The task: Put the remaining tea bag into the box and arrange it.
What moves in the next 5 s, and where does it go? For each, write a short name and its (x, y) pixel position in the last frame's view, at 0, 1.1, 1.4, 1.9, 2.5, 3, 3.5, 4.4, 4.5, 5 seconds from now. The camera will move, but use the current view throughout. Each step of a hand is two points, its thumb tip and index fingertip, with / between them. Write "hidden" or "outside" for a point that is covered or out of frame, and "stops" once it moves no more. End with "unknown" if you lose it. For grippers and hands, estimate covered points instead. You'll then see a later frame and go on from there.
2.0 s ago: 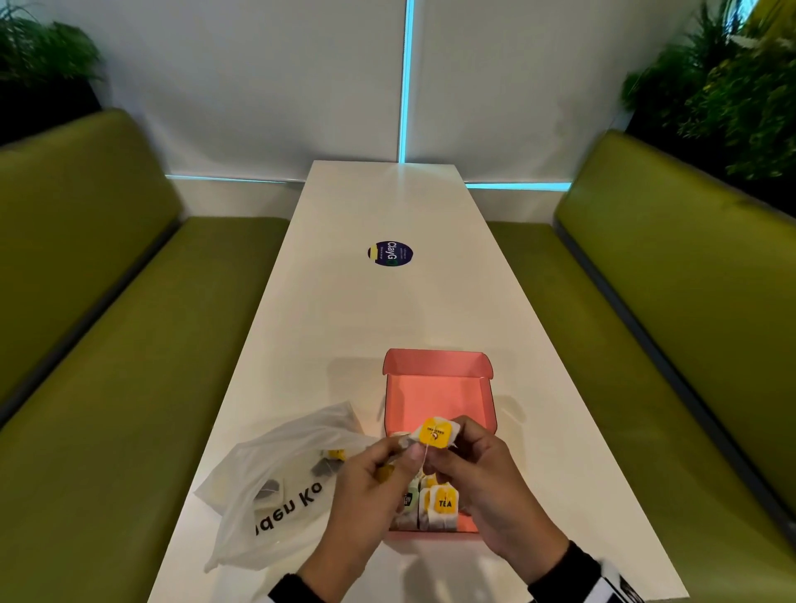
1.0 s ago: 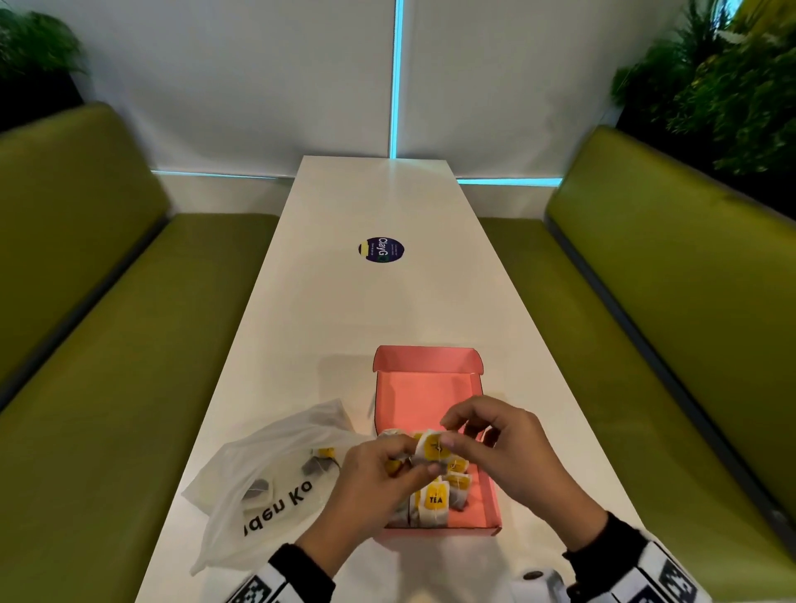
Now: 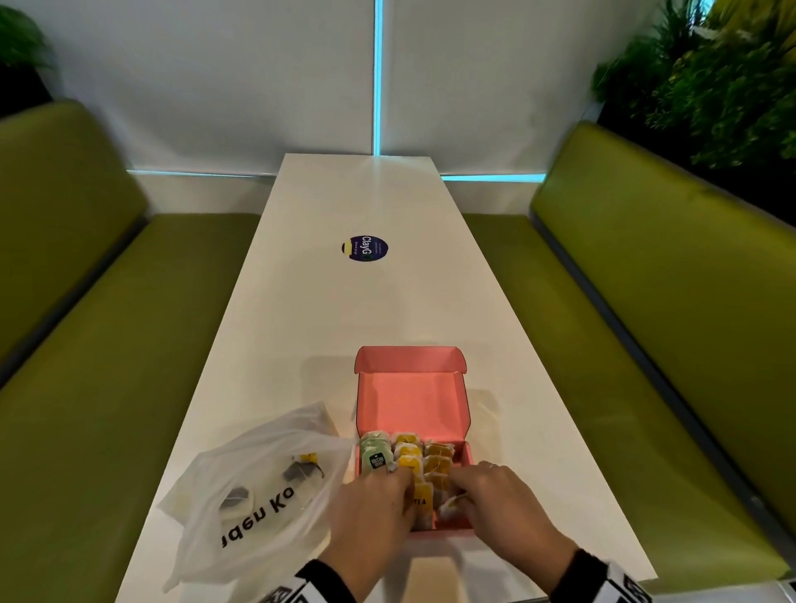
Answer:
tea bag with yellow tag: (453, 507) (440, 504) (444, 497) (439, 495) stops
tea bag with yellow tag: hidden hidden hidden hidden hidden (360, 481) (379, 457) (402, 459) stops
tea bag with yellow tag: hidden hidden hidden hidden hidden (357, 518) (370, 504) hidden hidden hidden
left hand: (414, 498)/(409, 481) (382, 502)/(364, 457) (386, 500)/(345, 438) (389, 500)/(346, 438) (389, 503)/(352, 439) (350, 435)/(371, 411) (361, 426)/(383, 397) (384, 443)/(389, 470) (379, 437)/(391, 469) (393, 453)/(380, 414)
right hand: (465, 495)/(453, 491) (419, 536)/(445, 541) (412, 539)/(433, 547) (407, 525)/(427, 543) (408, 515)/(436, 532) (402, 471)/(402, 460) (387, 459)/(397, 469) (409, 454)/(400, 443) (409, 461)/(404, 448) (412, 468)/(409, 450)

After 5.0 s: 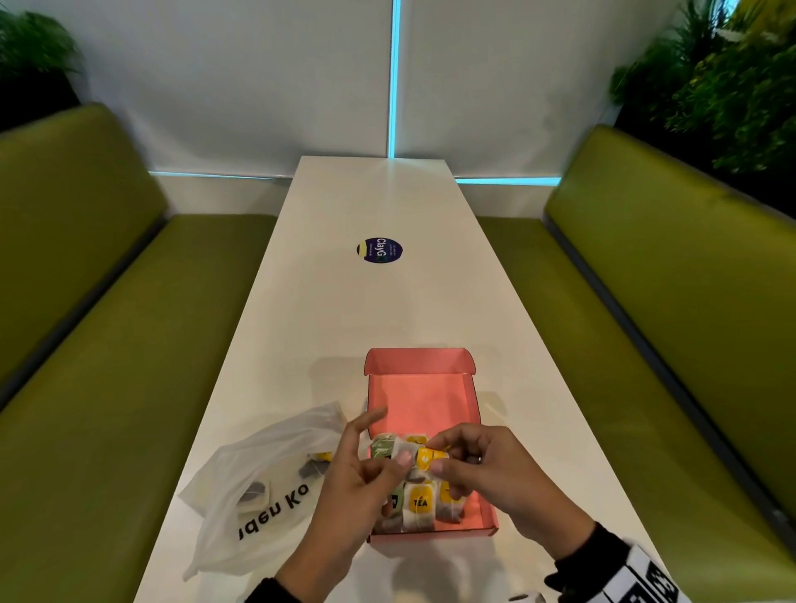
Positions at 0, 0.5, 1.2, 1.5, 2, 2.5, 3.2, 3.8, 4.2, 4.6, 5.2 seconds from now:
tea bag with yellow tag: (419, 461) (422, 462) (428, 459) (438, 449) (467, 497) (453, 500) (451, 506) (451, 499) stops
tea bag with yellow tag: hidden hidden hidden hidden hidden hidden hidden (422, 442) (429, 437) (438, 456) (448, 467)
left hand: (413, 454)/(399, 415) (429, 485)/(423, 441) (409, 450)/(411, 432) (411, 447)/(425, 443) (445, 459)/(449, 449) (435, 466)/(440, 457) (441, 462)/(441, 452) (428, 450)/(430, 391) (432, 443)/(421, 406) (435, 450)/(439, 450) (433, 469)/(440, 430)
right hand: (430, 469)/(427, 451) (432, 468)/(428, 447) (435, 460)/(435, 440) (425, 464)/(439, 436) (460, 496)/(459, 489) (455, 493)/(451, 489) (455, 494)/(446, 481) (430, 434)/(430, 427) (436, 435)/(430, 422) (441, 435)/(440, 436) (455, 460)/(442, 451)

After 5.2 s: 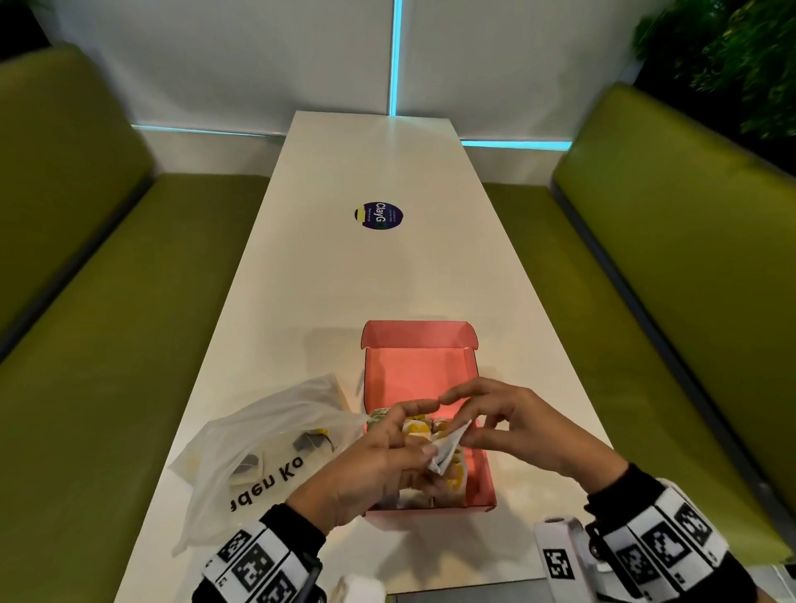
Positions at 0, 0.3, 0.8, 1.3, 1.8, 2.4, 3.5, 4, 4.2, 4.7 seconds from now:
white plastic bag with black lettering: (259, 463) (259, 463) (259, 463) (259, 463) (259, 463) (259, 463) (255, 434) (239, 437) (244, 438) (251, 438)
tea bag with yellow tag: (448, 446) (452, 428) (469, 457) (455, 491) (451, 488) (445, 475) (452, 472) stops
tea bag with yellow tag: hidden hidden hidden hidden hidden hidden hidden (219, 437) (222, 439) (231, 458)
left hand: (432, 448)/(441, 408) (452, 441)/(453, 432) (448, 451)/(444, 439) (433, 503)/(427, 475) (413, 489)/(420, 468) (443, 446)/(432, 445) (207, 481)/(220, 405) (181, 481)/(181, 416) (208, 455)/(185, 409) (199, 466)/(199, 410)
right hand: (455, 439)/(443, 431) (460, 424)/(464, 430) (463, 463)/(468, 460) (456, 491)/(447, 480) (458, 483)/(446, 479) (452, 484)/(448, 472) (270, 438)/(264, 421) (241, 452)/(221, 449) (229, 450)/(223, 448) (239, 451)/(229, 445)

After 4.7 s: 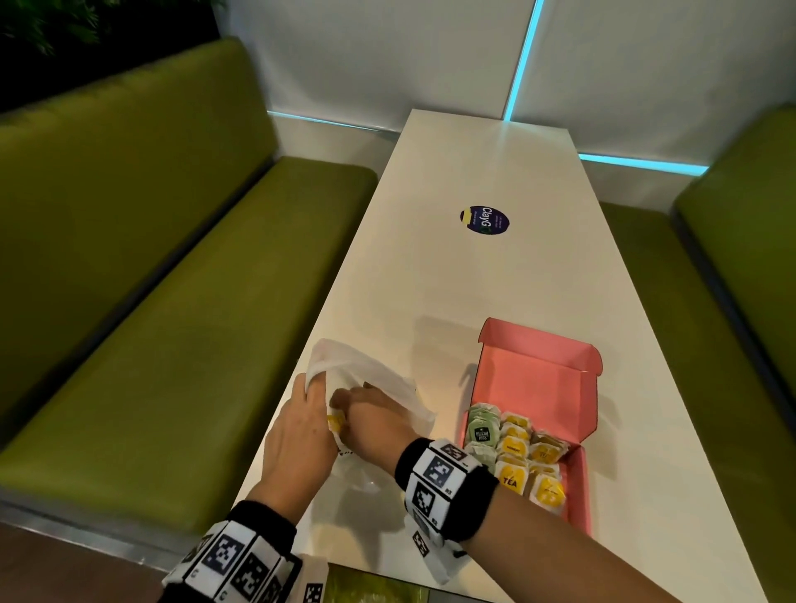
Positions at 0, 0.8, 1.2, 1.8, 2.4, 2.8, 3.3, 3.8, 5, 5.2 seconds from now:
white plastic bag with black lettering: (357, 408) (360, 394) (363, 393) (378, 414) (388, 421) stops
tea bag with yellow tag: (336, 421) (361, 390) (385, 385) (433, 374) (529, 345) (499, 412) (533, 434) (584, 452) (586, 440) (579, 448)
tea bag with yellow tag: hidden hidden hidden (423, 427) (509, 406) (501, 436) (498, 449) (478, 459) (527, 456) (519, 454)
left hand: (314, 421)/(319, 372) (324, 425)/(326, 375) (337, 421)/(331, 364) (339, 430)/(331, 373) (434, 374)/(449, 365) (490, 370)/(547, 401) (507, 398)/(535, 402) (501, 442)/(506, 425) (593, 481)/(557, 448) (569, 466)/(564, 449)
right hand: (344, 417)/(335, 410) (365, 416)/(358, 399) (375, 419)/(363, 413) (415, 385)/(410, 368) (507, 354)/(501, 332) (475, 426)/(482, 359) (527, 461)/(540, 429) (596, 451)/(584, 440) (575, 442)/(582, 438) (567, 455)/(573, 433)

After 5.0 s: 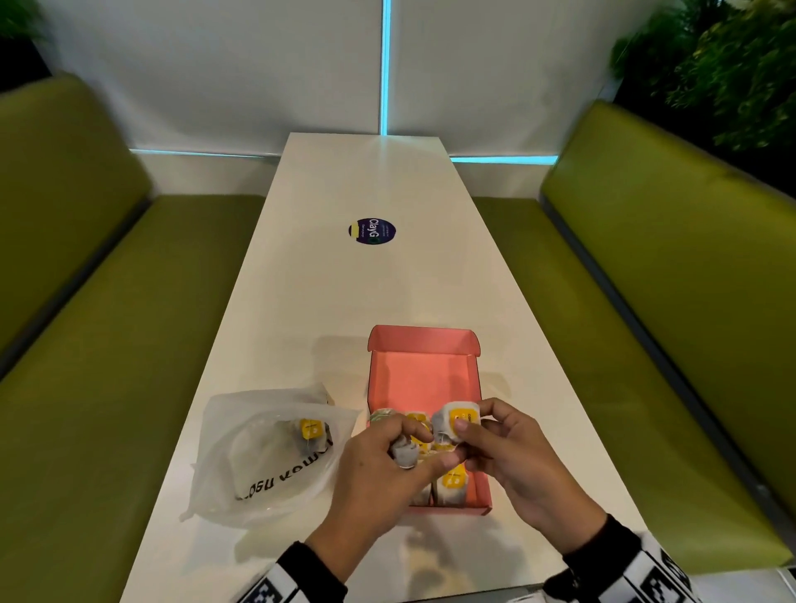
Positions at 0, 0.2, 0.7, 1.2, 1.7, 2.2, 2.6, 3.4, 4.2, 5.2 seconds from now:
tea bag with yellow tag: (456, 421) (455, 430) (457, 443) (447, 435) (446, 436) (442, 447) (450, 439) (444, 456) (456, 475) (471, 452)
tea bag with yellow tag: (404, 453) (403, 452) (389, 446) (397, 446) (400, 464) (402, 466) hidden hidden hidden hidden
left hand: (459, 459)/(432, 437) (448, 450)/(439, 435) (413, 439)/(417, 445) (432, 437)/(434, 443) (423, 428)/(419, 437) (422, 428)/(421, 437) (431, 433)/(441, 440) (436, 427)/(433, 407) (438, 437)/(437, 430) (461, 477)/(456, 452)
right hand: (451, 426)/(457, 421) (448, 440)/(451, 418) (447, 434)/(461, 419) (442, 444)/(448, 427) (441, 449)/(450, 436) (444, 458)/(429, 447) (447, 448)/(445, 435) (444, 476)/(435, 473) (454, 482)/(455, 475) (472, 451)/(480, 451)

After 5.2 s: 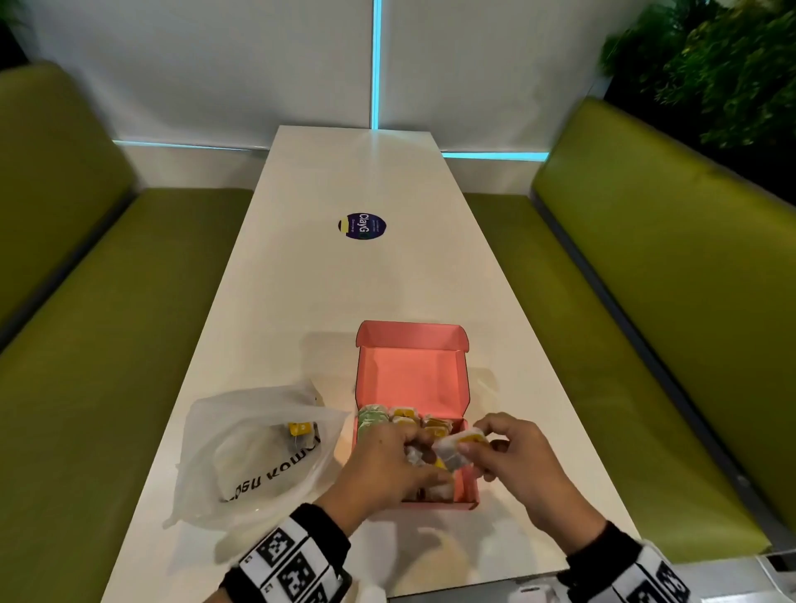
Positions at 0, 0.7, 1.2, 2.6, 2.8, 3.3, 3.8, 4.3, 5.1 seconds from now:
pink cardboard box: (413, 415) (404, 411) stops
tea bag with yellow tag: (458, 448) (450, 485) (439, 480) stops
tea bag with yellow tag: hidden hidden hidden hidden hidden hidden hidden (401, 458) (419, 444)
left hand: (448, 472)/(443, 447) (437, 468)/(432, 422) (431, 463)/(422, 421) (436, 452)/(426, 444) (412, 489)/(407, 472) (421, 488)/(404, 481) (430, 486)/(419, 487) (403, 436)/(409, 413) (417, 431)/(418, 451)
right hand: (459, 446)/(467, 446) (457, 489)/(446, 481) (453, 484)/(442, 484) (445, 494)/(453, 474) (446, 470)/(446, 449) (440, 458)/(434, 434) (440, 439)/(434, 411) (406, 470)/(399, 427) (424, 452)/(426, 439)

